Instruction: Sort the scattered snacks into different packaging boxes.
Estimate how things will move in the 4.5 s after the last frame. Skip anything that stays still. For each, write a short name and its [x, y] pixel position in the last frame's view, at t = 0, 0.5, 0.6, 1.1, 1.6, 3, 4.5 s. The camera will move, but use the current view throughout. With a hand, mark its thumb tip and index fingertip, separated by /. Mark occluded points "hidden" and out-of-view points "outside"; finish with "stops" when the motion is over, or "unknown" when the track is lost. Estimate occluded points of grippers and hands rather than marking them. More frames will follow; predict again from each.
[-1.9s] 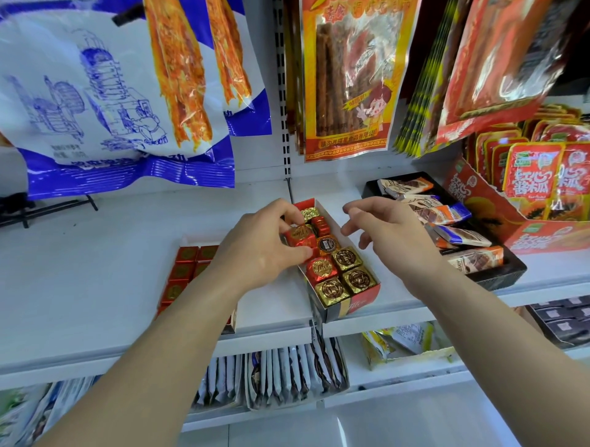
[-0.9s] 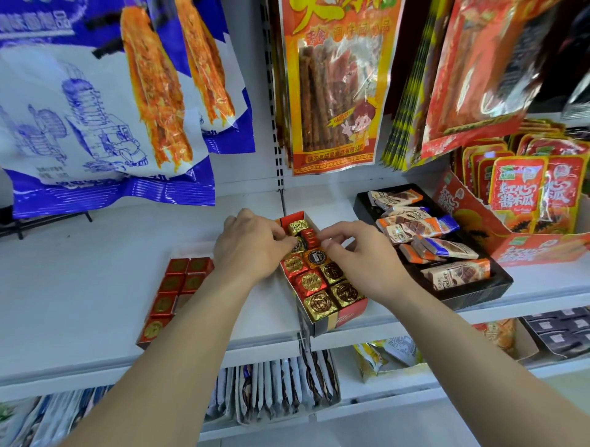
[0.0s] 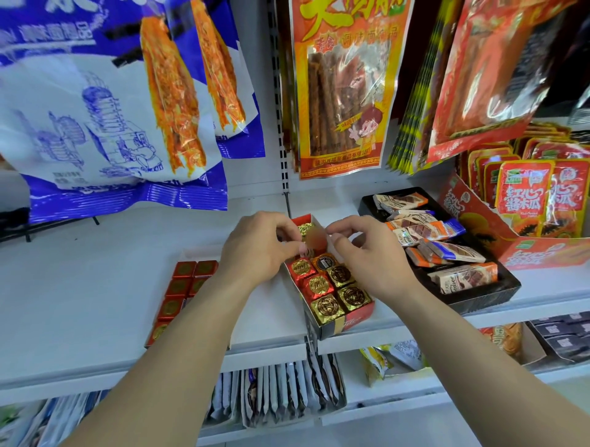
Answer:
gold foil chocolate cube: [305, 229] [307, 228] [306, 229] [308, 233] [304, 228] [299, 244] hidden
gold foil chocolate cube: hidden [337, 223] [326, 236] [332, 240] [330, 227] hidden hidden
left hand: [308, 244]/[299, 240] [303, 228]/[302, 217] [302, 231]/[300, 217] [311, 236]/[303, 222] [291, 223]/[301, 212] [308, 240]/[303, 231] [317, 238]/[315, 229]
right hand: [335, 232]/[325, 232] [344, 217]/[339, 207] [335, 230]/[329, 216] [335, 246]/[331, 224] [335, 244]/[335, 213] [338, 234]/[332, 232] [340, 249]/[333, 242]

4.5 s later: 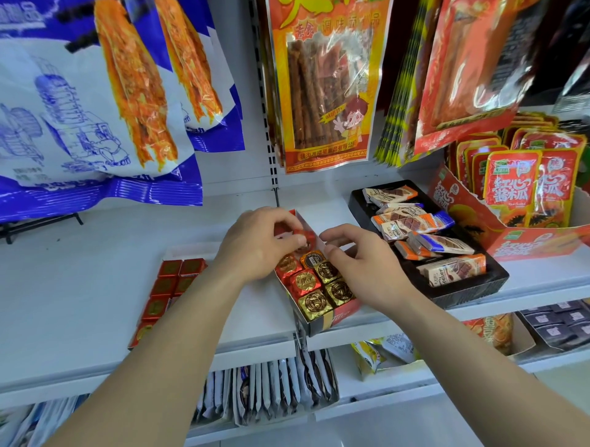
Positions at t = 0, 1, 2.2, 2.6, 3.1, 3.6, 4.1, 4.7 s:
red foil chocolate cube: [313, 258] [337, 225] [327, 223] [327, 227] [317, 245] [313, 252] [305, 256] [305, 256]
red foil chocolate cube: hidden hidden [305, 223] [315, 217] [303, 235] hidden hidden hidden
left hand: [305, 233]/[303, 224] [317, 243]/[319, 244] [312, 237]/[307, 205] [321, 222]/[316, 208] [319, 239]/[318, 220] [316, 238]/[318, 229] [293, 232]/[310, 227] [287, 249]/[298, 232]
right hand: [328, 244]/[321, 238] [349, 223]/[341, 211] [328, 240]/[333, 218] [326, 239]/[329, 218] [344, 227]/[339, 211] [329, 243]/[325, 236] [327, 241]/[318, 233] [313, 251]/[297, 243]

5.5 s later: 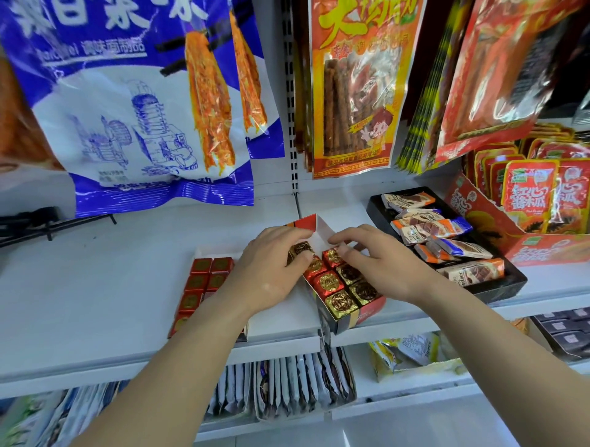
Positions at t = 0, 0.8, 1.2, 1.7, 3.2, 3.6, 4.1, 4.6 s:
open box of red and gold chocolates: [334, 275] [306, 282] [269, 283] [293, 260] stops
blue-tipped chocolate bar: [463, 249] [463, 249] [463, 249] hidden [391, 260] [427, 242] [434, 256] [438, 263]
orange-tipped chocolate bar: [473, 272] [473, 272] [473, 272] [473, 272] [473, 272] [473, 272] [391, 290] [393, 291]
left hand: [309, 248]/[312, 227] [302, 291]/[297, 268] [241, 315]/[209, 279] [331, 279]/[316, 239] [377, 273]/[372, 241] [394, 280]/[383, 261] [402, 291]/[389, 277] [402, 290]/[391, 275]
right hand: [339, 244]/[327, 238] [315, 313]/[324, 270] [274, 312]/[294, 262] [391, 284]/[390, 255] [402, 262]/[399, 252] [439, 247]/[440, 246] [448, 259]/[449, 260] [455, 258]/[455, 260]

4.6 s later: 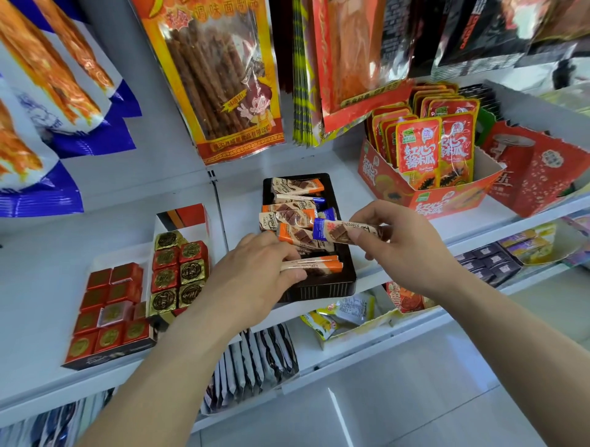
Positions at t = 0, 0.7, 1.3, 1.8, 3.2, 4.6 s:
blue-tipped chocolate bar: [345, 232] [325, 254] [293, 267] [294, 269] hidden hidden
orange-tipped chocolate bar: [311, 265] [255, 234] [251, 233] [243, 234] [294, 262] [304, 265]
orange-tipped chocolate bar: [289, 219] [289, 219] [289, 219] [289, 219] [289, 219] [332, 226]
left hand: [308, 266]/[302, 251] [246, 229]/[250, 221] [246, 228]/[248, 221] [240, 229]/[242, 221] [288, 250]/[295, 243] [290, 244]/[286, 216]
right hand: [351, 226]/[351, 228] [345, 240]/[339, 235] [312, 258]/[309, 240] [315, 270]/[314, 247] [317, 248]/[312, 248] [346, 224]/[347, 223]

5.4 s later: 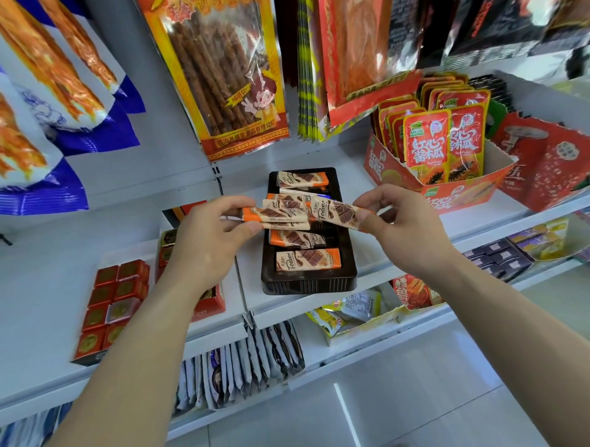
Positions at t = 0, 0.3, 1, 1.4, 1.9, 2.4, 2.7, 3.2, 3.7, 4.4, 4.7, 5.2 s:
orange-tipped chocolate bar: [276, 217] [295, 223] [308, 236] [309, 238] [307, 241] [299, 234] [312, 242] [303, 242] stops
orange-tipped chocolate bar: [337, 213] [346, 214] [342, 221] [349, 221] [349, 221] [355, 218] [353, 214] [326, 242] [341, 214] [307, 237] [266, 209] [284, 217]
blue-tipped chocolate bar: [319, 214] [319, 214] [319, 214] [319, 214] [319, 214] [319, 214] [319, 214] [319, 214] [319, 214] [319, 214] [309, 219] [308, 222]
left hand: [256, 222]/[257, 201] [276, 233]/[278, 213] [296, 236]/[297, 232] [301, 242]/[301, 231] [303, 247]/[299, 236] [292, 246]/[294, 232] [295, 241]/[307, 235] [267, 216]/[272, 192] [287, 215]/[282, 187] [311, 242]/[311, 215] [263, 216]/[266, 196] [284, 223]/[284, 198]
right hand: [358, 208]/[357, 207] [363, 205]/[360, 203] [364, 207]/[357, 208] [370, 208]/[361, 206] [371, 207]/[363, 206] [375, 203]/[367, 203] [374, 202]/[366, 203] [345, 228]/[341, 230] [361, 207]/[358, 201] [328, 228]/[330, 221] [340, 206]/[332, 200] [318, 205]/[312, 191]

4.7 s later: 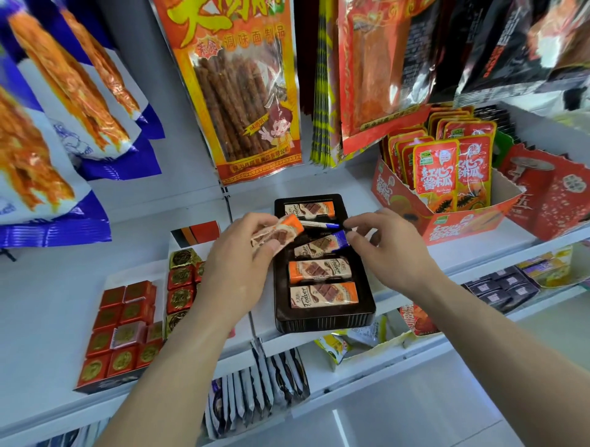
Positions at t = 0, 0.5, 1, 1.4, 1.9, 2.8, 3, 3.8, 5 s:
orange-tipped chocolate bar: [277, 233] [295, 242] [311, 249] [310, 265] [311, 267] [320, 270] stops
left hand: [274, 240]/[277, 220] [295, 248]/[296, 224] [310, 250]/[303, 237] [303, 258]/[300, 244] [302, 267]/[303, 248] [306, 242]/[308, 238] [308, 243]/[308, 236] [315, 251]/[309, 241] [301, 274]/[306, 256]
right hand: [351, 231]/[342, 225] [330, 231]/[323, 216] [334, 236]/[329, 229] [323, 258]/[323, 250] [340, 232]/[333, 237] [328, 267]/[322, 252] [329, 268]/[323, 253] [329, 269]/[323, 254] [336, 262]/[334, 254]

